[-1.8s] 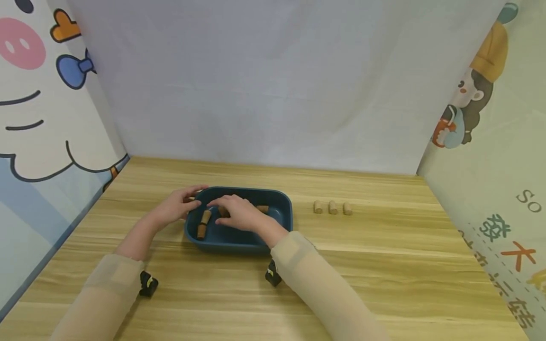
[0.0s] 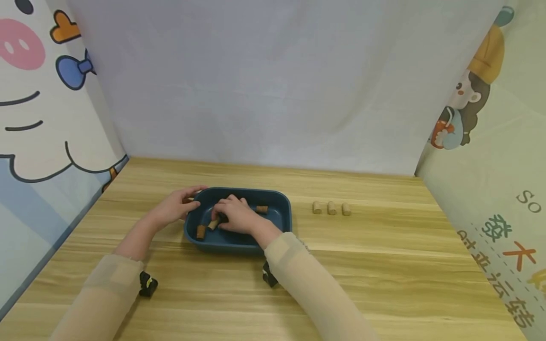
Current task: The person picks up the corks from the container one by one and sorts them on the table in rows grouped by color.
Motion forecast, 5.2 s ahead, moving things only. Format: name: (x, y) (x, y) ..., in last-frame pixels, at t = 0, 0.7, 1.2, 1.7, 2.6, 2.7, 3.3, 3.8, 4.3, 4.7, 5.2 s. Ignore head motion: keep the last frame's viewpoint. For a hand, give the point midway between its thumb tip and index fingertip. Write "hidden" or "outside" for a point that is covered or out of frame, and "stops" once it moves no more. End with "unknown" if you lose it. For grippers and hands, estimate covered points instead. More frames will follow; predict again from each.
light beige cork: (213, 224) (217, 222) (229, 214) (244, 199) (283, 175) (289, 175) (317, 184) (345, 188) (357, 193) (359, 199) (362, 204)
right hand: (216, 221) (218, 218) (228, 209) (239, 197) (275, 177) (280, 177) (308, 186) (334, 188) (346, 191) (350, 197) (353, 201)

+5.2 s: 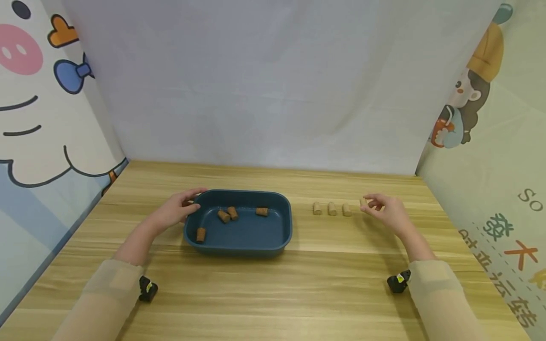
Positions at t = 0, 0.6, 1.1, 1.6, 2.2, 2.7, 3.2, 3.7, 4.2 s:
right hand: (354, 201) (352, 205) (350, 206) (350, 207) (350, 206) (353, 200) (345, 192) (315, 191) (280, 199)

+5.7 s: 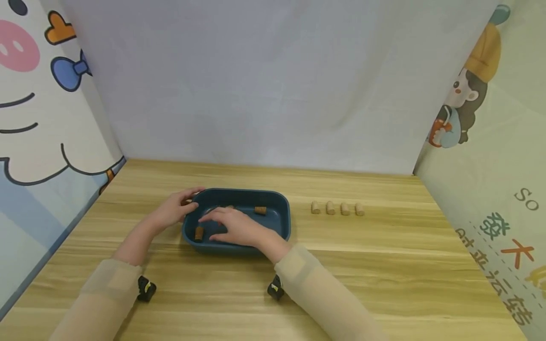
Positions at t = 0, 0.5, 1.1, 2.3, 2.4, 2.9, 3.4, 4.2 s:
brown cork: (199, 233) (199, 233) (201, 237) (210, 236) (212, 233) (223, 220) (237, 208) (279, 193)
right hand: (205, 226) (205, 232) (207, 233) (211, 232) (213, 230) (221, 219) (234, 208) (269, 195)

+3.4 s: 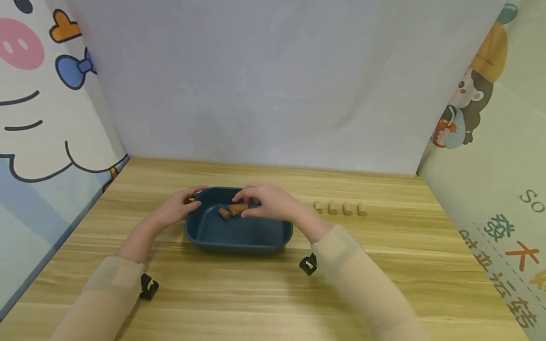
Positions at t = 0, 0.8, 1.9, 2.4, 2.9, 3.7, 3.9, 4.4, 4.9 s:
brown cork: (240, 207) (282, 192) (316, 202) (323, 212) (323, 217) (319, 223) stops
right hand: (237, 207) (272, 195) (307, 203) (314, 211) (315, 217) (311, 222) stops

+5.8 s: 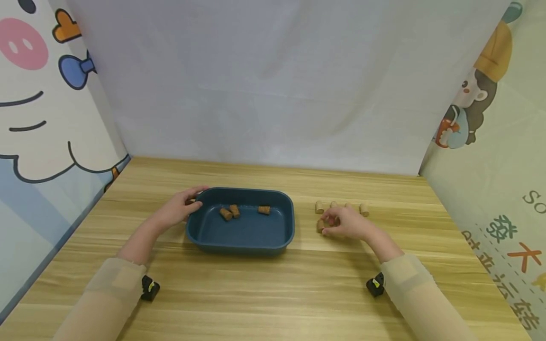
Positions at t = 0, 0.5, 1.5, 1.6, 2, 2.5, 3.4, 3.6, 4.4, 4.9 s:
right hand: (315, 223) (317, 223) (318, 218) (317, 215) (308, 207) (283, 203) (244, 203) (239, 206) (227, 214) (227, 216)

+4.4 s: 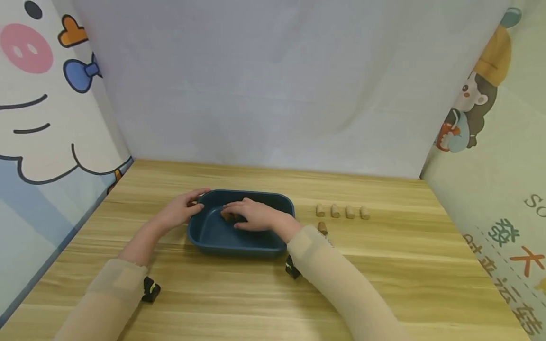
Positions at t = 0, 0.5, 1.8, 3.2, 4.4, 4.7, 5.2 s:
brown cork: (226, 215) (227, 221) (245, 224) (314, 202) (342, 215) (341, 218) (339, 224)
right hand: (227, 216) (228, 218) (240, 221) (306, 202) (332, 213) (332, 215) (330, 220)

